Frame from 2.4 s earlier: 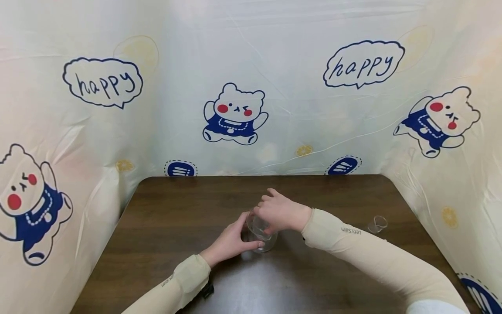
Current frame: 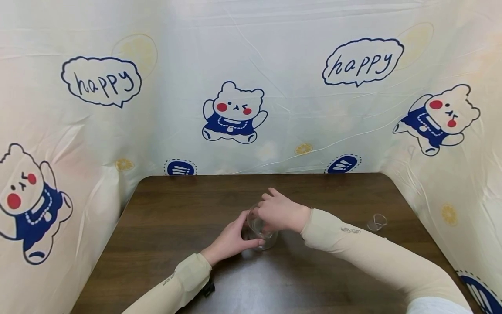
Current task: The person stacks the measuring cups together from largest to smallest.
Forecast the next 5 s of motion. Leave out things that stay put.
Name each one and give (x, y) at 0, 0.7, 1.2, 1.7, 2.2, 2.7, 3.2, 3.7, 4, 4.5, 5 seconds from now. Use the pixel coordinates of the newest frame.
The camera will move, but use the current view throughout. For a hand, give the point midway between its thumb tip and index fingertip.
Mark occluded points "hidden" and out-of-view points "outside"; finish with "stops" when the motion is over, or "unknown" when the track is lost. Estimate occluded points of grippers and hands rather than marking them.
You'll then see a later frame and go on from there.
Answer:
right hand: (251, 224) (263, 221) (278, 216) (296, 214) (313, 212) (335, 211) (351, 211) (360, 213) (364, 216) (367, 220) (369, 223)

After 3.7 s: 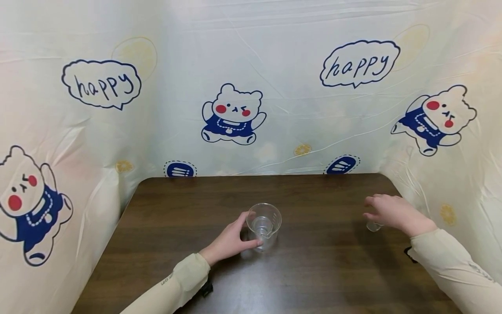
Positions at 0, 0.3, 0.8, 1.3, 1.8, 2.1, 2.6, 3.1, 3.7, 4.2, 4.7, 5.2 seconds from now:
smallest clear glass measuring cup: (374, 226) (374, 226) (374, 226) (372, 225) (371, 225) (371, 225) (371, 225) (369, 226) (361, 226) (355, 224) (349, 221) (339, 218)
right hand: (359, 213) (363, 216) (366, 220) (367, 223) (369, 221) (370, 226) (372, 228) (369, 226) (360, 226) (354, 220) (348, 219) (338, 216)

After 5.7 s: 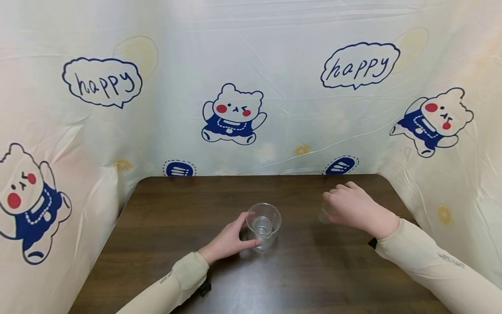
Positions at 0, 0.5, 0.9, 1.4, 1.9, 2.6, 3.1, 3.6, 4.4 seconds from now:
smallest clear glass measuring cup: (326, 215) (312, 210) (301, 208) (286, 207) (274, 211) (263, 219) (262, 225) (261, 227) (261, 229)
right hand: (324, 212) (307, 207) (295, 205) (279, 207) (267, 210) (256, 218) (254, 221) stops

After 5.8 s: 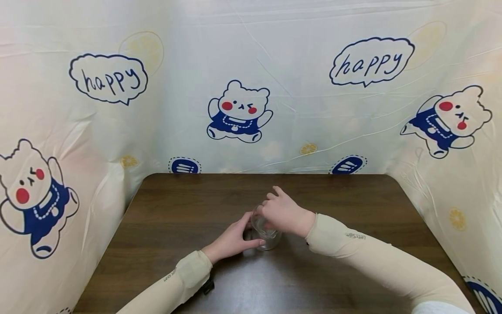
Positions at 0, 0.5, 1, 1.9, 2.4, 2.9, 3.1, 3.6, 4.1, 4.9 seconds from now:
left hand: (254, 226) (255, 227) (255, 229) (254, 229) (254, 230) (254, 229) (254, 230) (254, 229) (249, 230) (213, 217)
right hand: (256, 221) (265, 216) (285, 214) (307, 211) (311, 210) (312, 212) (311, 214) stops

